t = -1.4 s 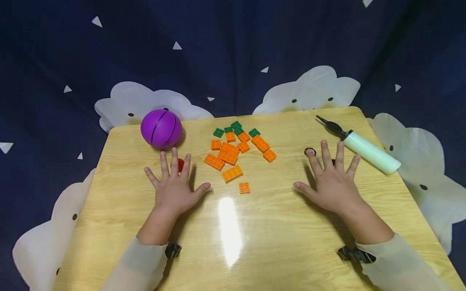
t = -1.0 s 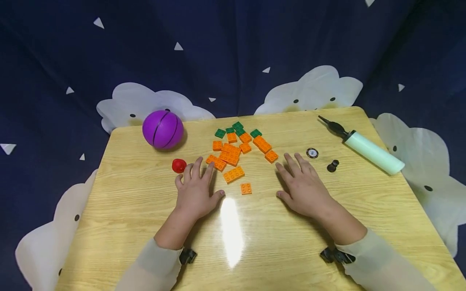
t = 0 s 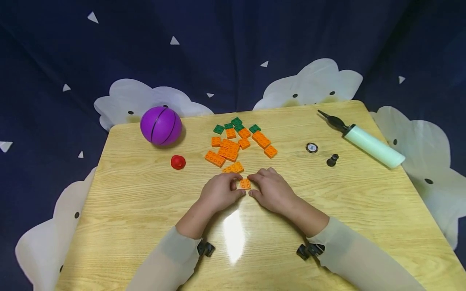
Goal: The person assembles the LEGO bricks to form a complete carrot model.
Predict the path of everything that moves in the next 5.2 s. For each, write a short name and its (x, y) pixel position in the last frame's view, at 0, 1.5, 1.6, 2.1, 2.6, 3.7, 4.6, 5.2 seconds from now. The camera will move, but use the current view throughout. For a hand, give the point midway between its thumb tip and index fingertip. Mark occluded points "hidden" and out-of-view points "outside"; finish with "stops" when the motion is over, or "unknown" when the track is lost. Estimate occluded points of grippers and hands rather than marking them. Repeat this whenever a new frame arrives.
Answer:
light orange 2x4 brick: (234, 168) (233, 170) (233, 169) (232, 169) (238, 170) (250, 183) stops
left hand: (245, 185) (232, 172) (231, 172) (229, 173) (234, 172) (246, 183) stops
right hand: (251, 184) (246, 169) (245, 168) (240, 166) (247, 168) (259, 182) stops

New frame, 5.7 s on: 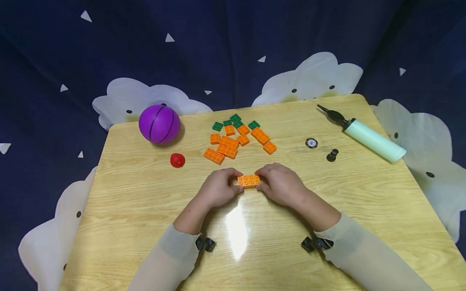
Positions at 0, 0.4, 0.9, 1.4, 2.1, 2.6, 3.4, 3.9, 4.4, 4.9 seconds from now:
right hand: (258, 179) (259, 180) (259, 180) (260, 181) (270, 156) (273, 149) (267, 146) (251, 150) (239, 154) (235, 157)

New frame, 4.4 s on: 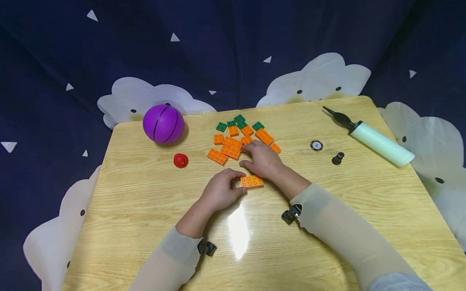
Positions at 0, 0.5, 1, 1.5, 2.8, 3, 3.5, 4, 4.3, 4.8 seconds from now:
orange 2x4 brick: (230, 152) (231, 153) (239, 157) (248, 162) (263, 174) stops
left hand: (248, 182) (247, 183) (248, 182) (247, 182) (255, 175) (255, 177) (255, 180) (256, 180) (256, 179) (254, 176)
right hand: (243, 155) (239, 158) (247, 160) (255, 162) (271, 171) stops

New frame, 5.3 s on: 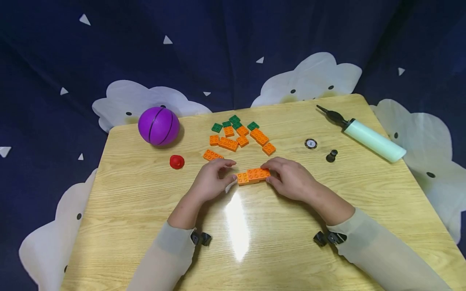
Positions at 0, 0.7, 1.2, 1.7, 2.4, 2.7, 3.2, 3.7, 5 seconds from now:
orange 2x4 brick: (213, 155) (215, 159) (216, 159) (217, 162) (224, 168) (229, 172) (234, 174) stops
left hand: (238, 170) (220, 159) (220, 158) (223, 162) (231, 168) (236, 171) (242, 174) stops
right hand: (265, 172) (265, 171) (265, 172) (265, 171) (264, 172) (264, 171) (263, 171) (264, 172) (268, 156)

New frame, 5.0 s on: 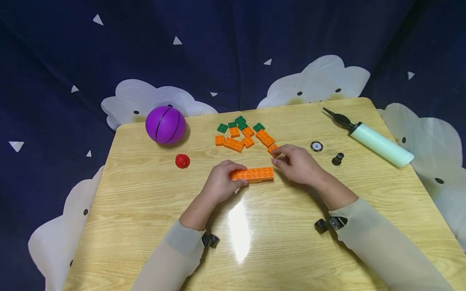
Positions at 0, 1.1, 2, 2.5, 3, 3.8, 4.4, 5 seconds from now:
orange 2x2 brick: (273, 150) (273, 152) (271, 159) (269, 167) stops
right hand: (274, 157) (274, 152) (272, 158) (269, 166) (269, 169) (269, 171) (267, 172) (268, 159)

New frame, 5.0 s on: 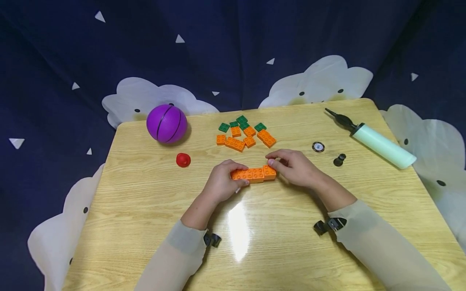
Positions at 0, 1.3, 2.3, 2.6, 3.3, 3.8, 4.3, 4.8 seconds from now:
orange 2x2 brick: (269, 141) (269, 141) (270, 146) (268, 149) (261, 154) (257, 162) (257, 168) (257, 171)
right hand: (269, 159) (270, 144) (272, 148) (271, 150) (263, 156) (259, 162) (258, 169) (259, 171)

